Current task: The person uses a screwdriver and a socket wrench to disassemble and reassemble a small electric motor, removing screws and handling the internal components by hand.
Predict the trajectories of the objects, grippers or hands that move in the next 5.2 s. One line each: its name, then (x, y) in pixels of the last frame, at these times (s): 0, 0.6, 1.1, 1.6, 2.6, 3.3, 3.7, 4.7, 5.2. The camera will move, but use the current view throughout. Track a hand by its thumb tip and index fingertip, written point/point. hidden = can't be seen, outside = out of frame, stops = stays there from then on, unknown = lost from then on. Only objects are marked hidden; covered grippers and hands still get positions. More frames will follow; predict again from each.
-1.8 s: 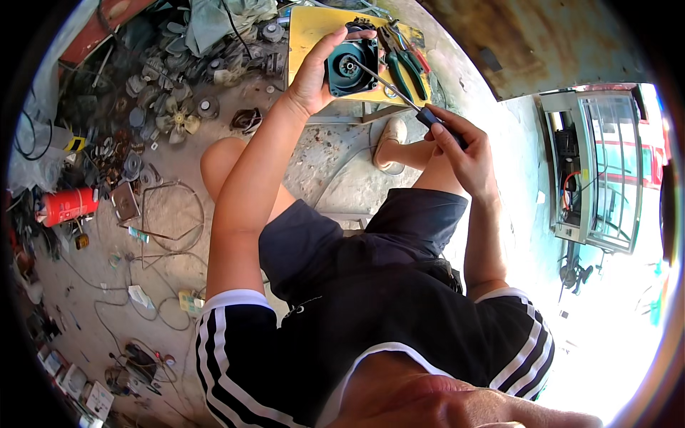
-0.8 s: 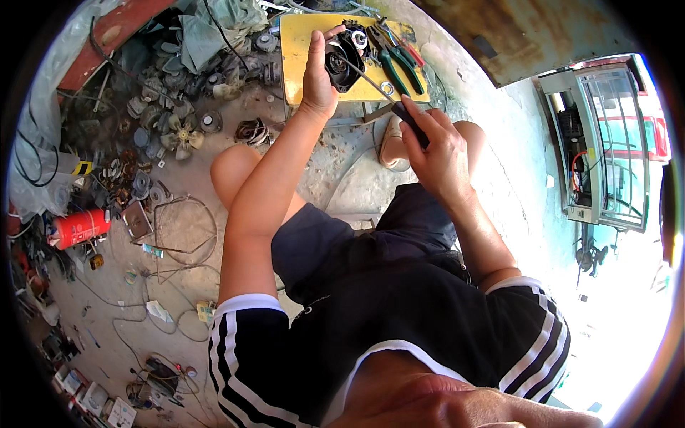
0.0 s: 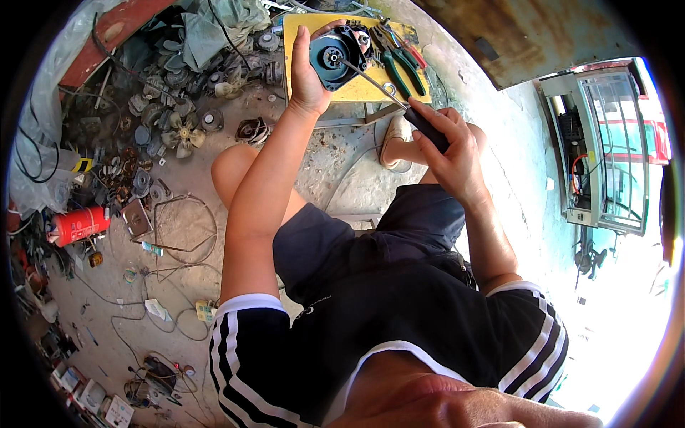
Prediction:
dark-handled screwdriver: (406, 109) (404, 112) (391, 117) (407, 108) (440, 115) (424, 117) (429, 111) (417, 124) (428, 139)
square motor cover with teal interior: (336, 59) (339, 59) (347, 60) (357, 64) (372, 77) (363, 83) (360, 78) (360, 86) (356, 79)
small spoked retaining washer: (333, 57) (334, 58) hidden hidden (367, 79) (359, 82) (355, 77) (355, 85) (350, 78)
left hand: (297, 28)/(344, 23) (303, 29)/(348, 24) (316, 32)/(345, 29) (330, 35)/(351, 41) (359, 43)/(390, 64) (351, 37)/(390, 61) (349, 36)/(382, 56) (350, 43)/(386, 66) (343, 40)/(372, 54)
right hand: (421, 136)/(414, 102) (414, 138)/(412, 106) (400, 136)/(395, 114) (409, 127)/(411, 107) (448, 131)/(445, 115) (438, 135)/(436, 114) (448, 129)/(442, 108) (429, 143)/(424, 122) (439, 156)/(434, 136)

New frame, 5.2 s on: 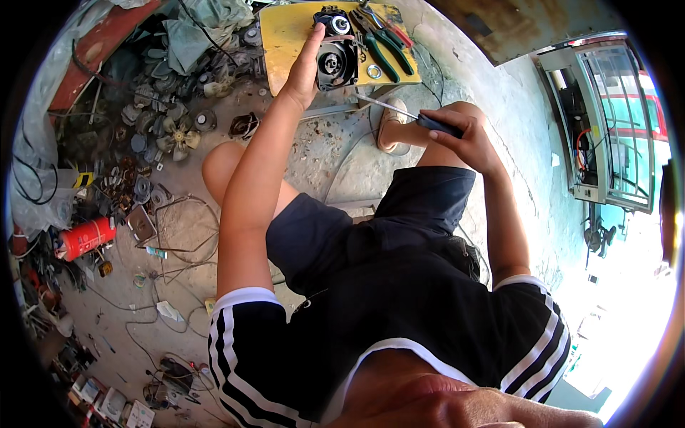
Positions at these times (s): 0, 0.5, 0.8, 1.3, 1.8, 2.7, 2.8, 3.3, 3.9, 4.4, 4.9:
dark-handled screwdriver: (417, 119) (408, 94) (407, 93) (405, 98) (406, 105) (408, 111) (405, 128) (397, 124) (405, 88) (399, 93) (413, 81)
square motor cover with teal interior: (336, 64) (335, 66) (340, 68) (341, 71) (338, 67) (305, 50) (297, 47) (305, 56) (314, 59) (334, 64) (349, 56)
small spoked retaining washer: (331, 64) (329, 65) (330, 65) (331, 66) (333, 66) (358, 56) stops
left hand: (318, 27)/(351, 38) (320, 28)/(351, 40) (329, 32)/(357, 44) (329, 34)/(357, 47) (317, 30)/(355, 42) (262, 25)/(316, 21) (253, 25)/(308, 19) (265, 28)/(313, 25) (279, 29)/(322, 35) (305, 31)/(344, 41) (334, 31)/(355, 37)
right hand: (430, 136)/(423, 115) (431, 115)/(423, 92) (426, 110)/(419, 91) (427, 117)/(415, 95) (429, 121)/(417, 97) (419, 131)/(412, 111) (417, 137)/(412, 119) (403, 128)/(404, 119) (431, 97)/(429, 93) (422, 98)/(420, 95) (435, 86)/(431, 86)

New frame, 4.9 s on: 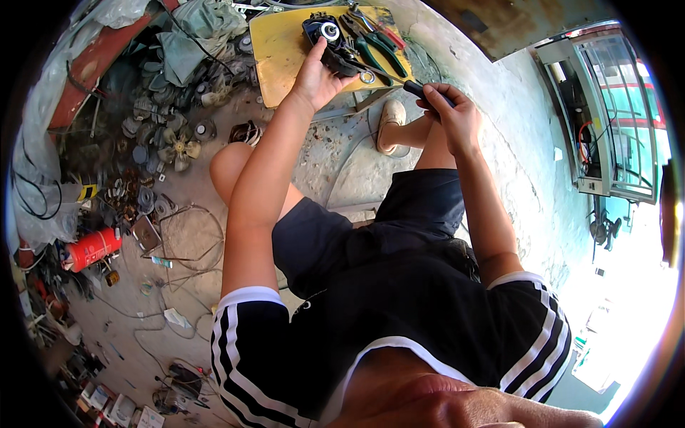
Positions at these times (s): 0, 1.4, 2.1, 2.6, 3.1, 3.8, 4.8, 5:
dark-handled screwdriver: (406, 83) (416, 89) (406, 109) (402, 97) (412, 100) (402, 116) (429, 80) (425, 73)
square motor cover with teal interior: (341, 61) (291, 59) (347, 80) (343, 79) (332, 77) (299, 72) (264, 67) (264, 67)
left hand: (324, 37)/(346, 41) (281, 44)/(281, 46) (337, 74)/(341, 62) (327, 67)/(337, 60) (323, 67)/(325, 61) (285, 51)/(288, 63) (328, 57)/(303, 17) (327, 55)/(304, 17)
right hand: (428, 88)/(424, 87) (438, 97)/(434, 95) (430, 104)/(423, 107) (427, 95)/(423, 99) (437, 100)/(435, 101) (418, 116)/(421, 115) (449, 92)/(437, 91) (431, 86)/(432, 77)

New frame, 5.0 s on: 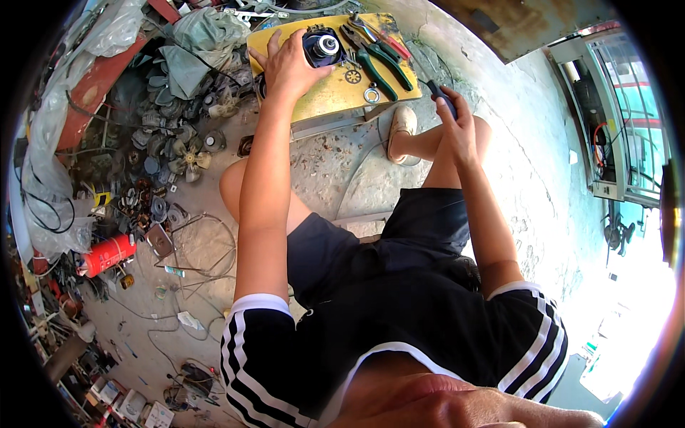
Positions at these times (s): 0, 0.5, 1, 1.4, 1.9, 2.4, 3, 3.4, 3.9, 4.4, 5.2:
dark-handled screwdriver: (431, 86) (382, 64) stops
black motor cover with silver bearing hub: (322, 47) (315, 38) (332, 44) (331, 48) (324, 49) (330, 52) (322, 52) (323, 37) (334, 35) (330, 55) (285, 106)
left hand: (329, 69)/(302, 30) (330, 59)/(290, 31) (347, 71)/(306, 33) (347, 75)/(309, 33) (346, 73)/(301, 30) (347, 79)/(308, 34) (328, 69)/(317, 30) (320, 53)/(324, 14) (320, 52)/(315, 33) (297, 45)/(323, 51) (310, 132)/(277, 74)
right hand: (438, 99)/(439, 89) (389, 80)/(388, 64) (353, 12)/(346, 9) (332, 17)/(325, 22) (319, 19)/(311, 18) (334, 18)/(321, 23) (334, 40)/(323, 14) (345, 25)/(347, 18) (358, 28)/(360, 24) (332, 21)/(334, 15) (359, 133)/(354, 114)

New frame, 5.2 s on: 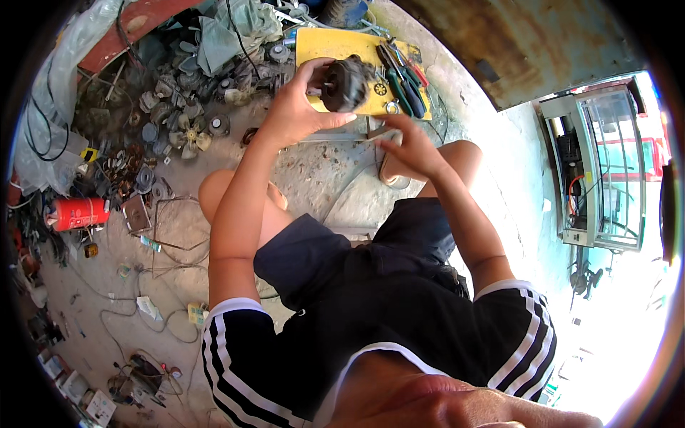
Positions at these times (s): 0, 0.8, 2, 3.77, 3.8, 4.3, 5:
black motor cover with silver bearing hub: (345, 85) (360, 122) (364, 134) (381, 158) (381, 159) (379, 152) (400, 199)
left hand: (350, 117)/(332, 62) (358, 157)/(362, 91) (365, 167)/(374, 112) (380, 189)/(398, 128) (380, 189)/(399, 129) (375, 182)/(393, 122) (396, 221)/(431, 169)
right hand: (380, 134)/(378, 118) (376, 112)/(352, 123) (370, 156)/(376, 126) (388, 139)/(380, 166) (388, 139)/(380, 166) (384, 169)/(385, 135) (404, 194)/(401, 195)

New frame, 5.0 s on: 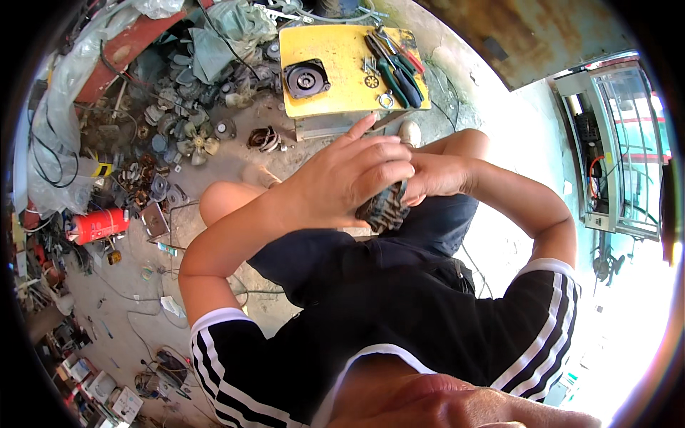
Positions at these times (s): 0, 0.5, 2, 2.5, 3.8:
black motor cover with silver bearing hub: (384, 203) (389, 242) hidden hidden (282, 54)
left hand: (381, 227)/(410, 173) (389, 217)/(401, 215) (167, 71)/(218, 41) (152, 79)/(193, 45) (238, 46)/(297, 35)
right hand: (390, 197)/(389, 198) (391, 245)/(386, 233) (309, 172)/(315, 172) (303, 176)/(309, 164) (407, 111)/(413, 104)

